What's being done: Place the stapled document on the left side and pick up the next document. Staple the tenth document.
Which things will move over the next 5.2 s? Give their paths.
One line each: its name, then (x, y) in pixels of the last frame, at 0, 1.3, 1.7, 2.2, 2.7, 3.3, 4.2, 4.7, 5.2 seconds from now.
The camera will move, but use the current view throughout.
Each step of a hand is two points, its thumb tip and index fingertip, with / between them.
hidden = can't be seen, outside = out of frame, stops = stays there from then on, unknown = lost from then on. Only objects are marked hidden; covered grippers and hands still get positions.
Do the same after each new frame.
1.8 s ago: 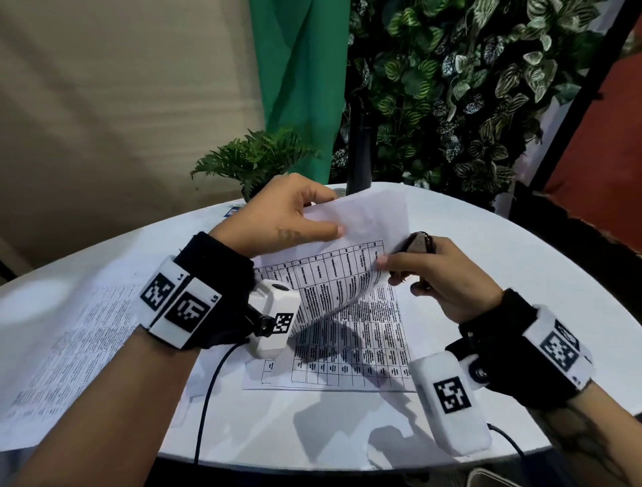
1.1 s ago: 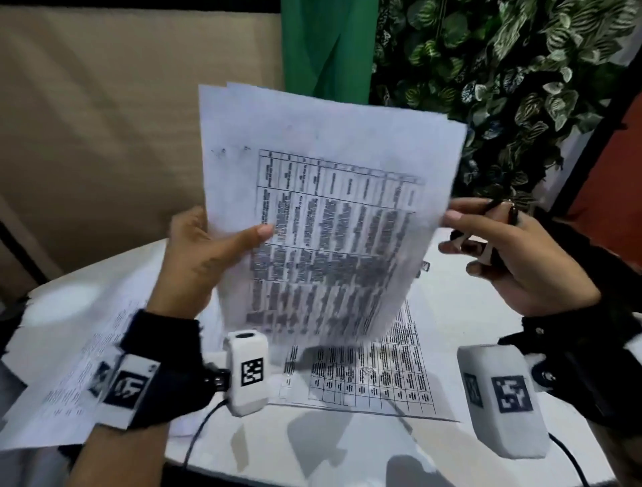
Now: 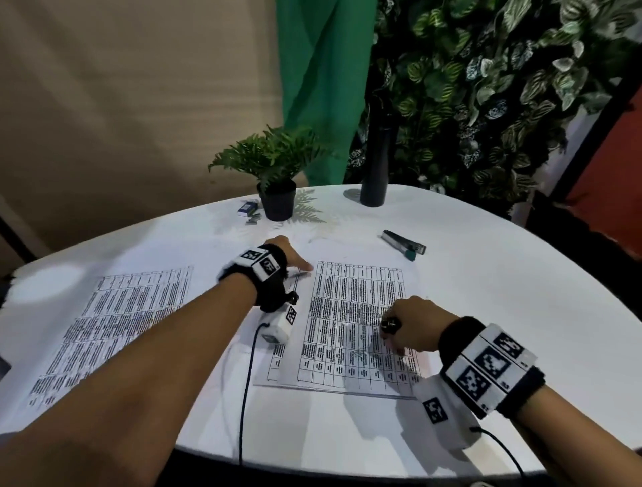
black staple remover: (390, 325) (454, 227) (468, 220) (468, 196) (477, 265) (487, 286) (382, 255) (356, 267) (353, 276)
printed paper document: (351, 321) (351, 253) (350, 238) (357, 214) (367, 260) (377, 282) (348, 290) (338, 296) (340, 300)
left hand: (315, 269)/(286, 261) (289, 210)/(264, 194) (290, 211)/(295, 193) (291, 181)/(290, 161) (299, 256)/(301, 230) (332, 256)/(311, 232) (343, 267)/(324, 274) (346, 269)/(328, 276) (338, 280)/(329, 281)
right hand: (389, 337)/(383, 337) (414, 228)/(431, 224) (426, 217)/(451, 211) (430, 175)/(437, 175) (432, 256)/(441, 259) (440, 279)/(449, 280) (355, 283)/(355, 233) (340, 286)/(332, 246) (341, 277)/(331, 257)

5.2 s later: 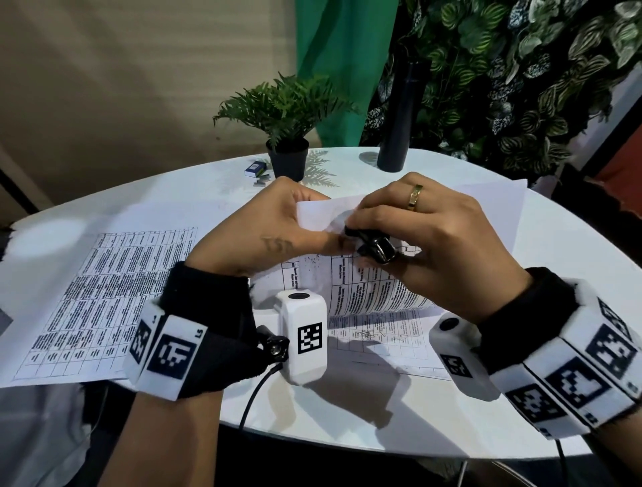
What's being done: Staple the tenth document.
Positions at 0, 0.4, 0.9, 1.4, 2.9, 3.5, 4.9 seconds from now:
black staple remover: (373, 244) (388, 229) (403, 218) (402, 230) (423, 222) (408, 233) (433, 258)
printed paper document: (361, 271) (368, 264) (373, 262) (380, 266) (395, 257) (388, 258) (399, 235)
left hand: (357, 248)/(347, 248) (357, 238)/(364, 229) (373, 216)/(358, 224) (393, 209)/(364, 219) (403, 220)/(372, 220) (397, 220)/(373, 226) (377, 210)/(369, 213)
right hand: (360, 245)/(349, 221) (353, 250)/(358, 216) (365, 247)/(375, 198) (373, 234)/(388, 212) (382, 264)/(392, 220) (390, 249)/(387, 202) (407, 277)/(417, 251)

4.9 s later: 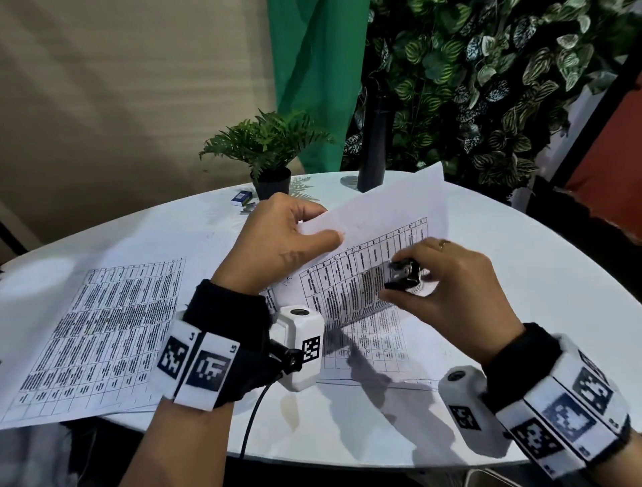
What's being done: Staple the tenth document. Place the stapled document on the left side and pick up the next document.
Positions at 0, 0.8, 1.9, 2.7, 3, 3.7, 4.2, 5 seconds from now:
black staple remover: (403, 274) (433, 266) (407, 286) (407, 300) (406, 301) (433, 208) (460, 168) (466, 242)
printed paper document: (361, 256) (366, 255) (133, 297) (88, 328) stops
printed paper document: (371, 346) (371, 346) (371, 346) (371, 346) (350, 310) (351, 249) (357, 199) (340, 223)
left hand: (348, 233)/(342, 237) (334, 242)/(332, 227) (85, 261)/(75, 261) (311, 266)/(290, 261) (305, 263)/(286, 265) (298, 207)/(287, 201) (313, 152)/(299, 139) (312, 216)/(315, 186)
right hand: (381, 293)/(389, 269) (444, 300)/(407, 257) (389, 293)/(390, 289) (385, 304)/(391, 304) (385, 306)/(388, 304) (434, 207)/(418, 199) (465, 168)/(437, 159) (482, 269)/(450, 230)

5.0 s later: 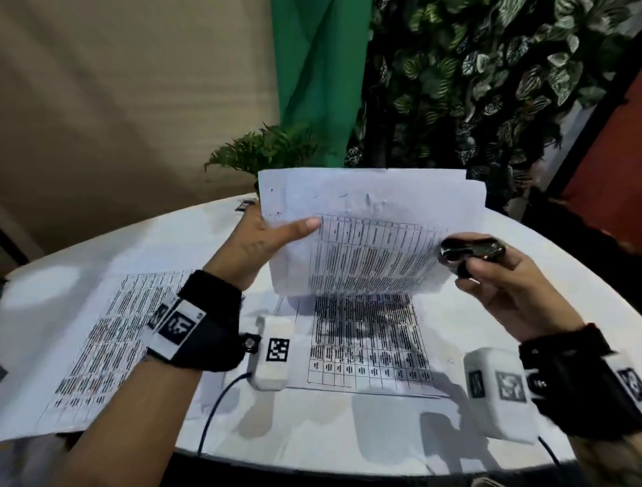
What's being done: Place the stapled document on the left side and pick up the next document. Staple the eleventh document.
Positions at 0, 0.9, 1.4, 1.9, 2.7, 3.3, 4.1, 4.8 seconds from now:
black staple remover: (470, 252) (359, 224) (343, 229) (343, 224) (373, 216) (383, 226) (369, 231) (362, 233)
printed paper document: (369, 236) (348, 253) (338, 258) (337, 257) (346, 256) (358, 258) (355, 261) (349, 264)
left hand: (321, 226)/(322, 197) (322, 219)/(325, 220) (328, 226)/(335, 212) (325, 226)/(335, 210) (317, 211)/(323, 218) (323, 230)/(319, 210) (362, 216)/(334, 230) (354, 221)/(338, 240)
right hand: (487, 277)/(454, 240) (332, 249)/(344, 198) (330, 242)/(328, 208) (325, 235)/(331, 211) (334, 227)/(357, 210) (351, 262)/(363, 222) (352, 254)/(352, 209) (348, 232)/(349, 213)

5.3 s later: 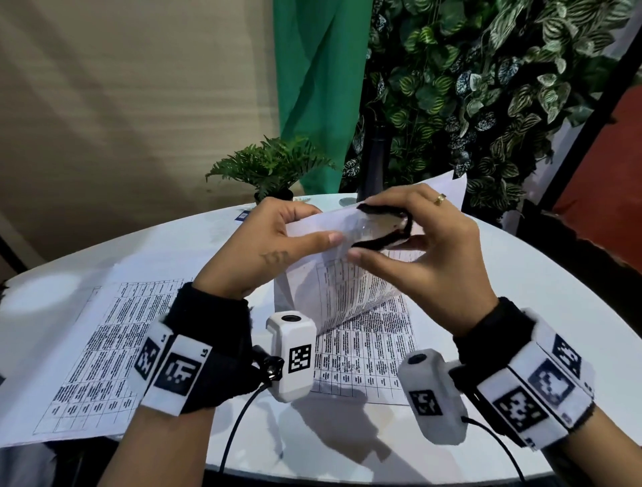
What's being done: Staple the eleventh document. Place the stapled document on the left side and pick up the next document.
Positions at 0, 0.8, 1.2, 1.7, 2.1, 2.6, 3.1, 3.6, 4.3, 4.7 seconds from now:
black staple remover: (384, 227) (393, 244) (363, 270) (385, 252) (396, 241) (404, 288) (463, 254) (496, 232) (403, 312) (397, 327)
printed paper document: (349, 269) (355, 268) (353, 262) (350, 262) (359, 269) (363, 263) (359, 266) (377, 223) (125, 332) (149, 344)
left hand: (351, 237)/(340, 238) (358, 243)/(354, 247) (348, 243)/(344, 257) (347, 235)/(346, 246) (357, 239)/(353, 247) (327, 229)/(328, 238) (321, 242)/(319, 240) (282, 212)/(252, 173) (90, 298)/(78, 291) (239, 263)/(223, 245)
right hand: (347, 248)/(363, 209) (354, 243)/(360, 258) (344, 253)/(351, 257) (344, 240)/(346, 246) (355, 244)/(356, 250) (386, 291)/(398, 299) (417, 266)/(435, 234) (455, 216)/(460, 218) (398, 332)/(394, 326) (400, 339)/(400, 342)

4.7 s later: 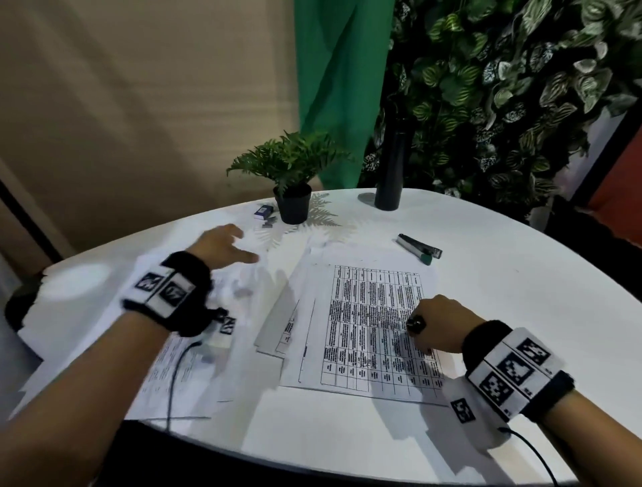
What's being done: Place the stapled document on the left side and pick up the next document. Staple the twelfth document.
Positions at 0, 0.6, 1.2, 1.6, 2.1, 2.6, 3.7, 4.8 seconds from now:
black staple remover: (415, 324) (418, 328) (460, 239) (488, 217) (532, 195) (494, 317) (557, 304) (365, 271)
printed paper document: (369, 328) (388, 325) (379, 264) (390, 207) (403, 168) (376, 286) (386, 307) (324, 310)
left hand: (258, 256)/(242, 239) (333, 287)/(310, 281) (315, 241)/(302, 241) (319, 202)/(281, 183) (328, 155)/(322, 129) (321, 248)/(276, 190) (350, 264)/(342, 271) (354, 272)/(343, 276)
right hand: (418, 336)/(418, 339) (421, 336)/(424, 340) (425, 244)/(442, 224) (449, 211)/(456, 208) (492, 169)/(494, 167) (451, 296)/(458, 303) (535, 265)/(522, 270) (349, 286)/(344, 246)

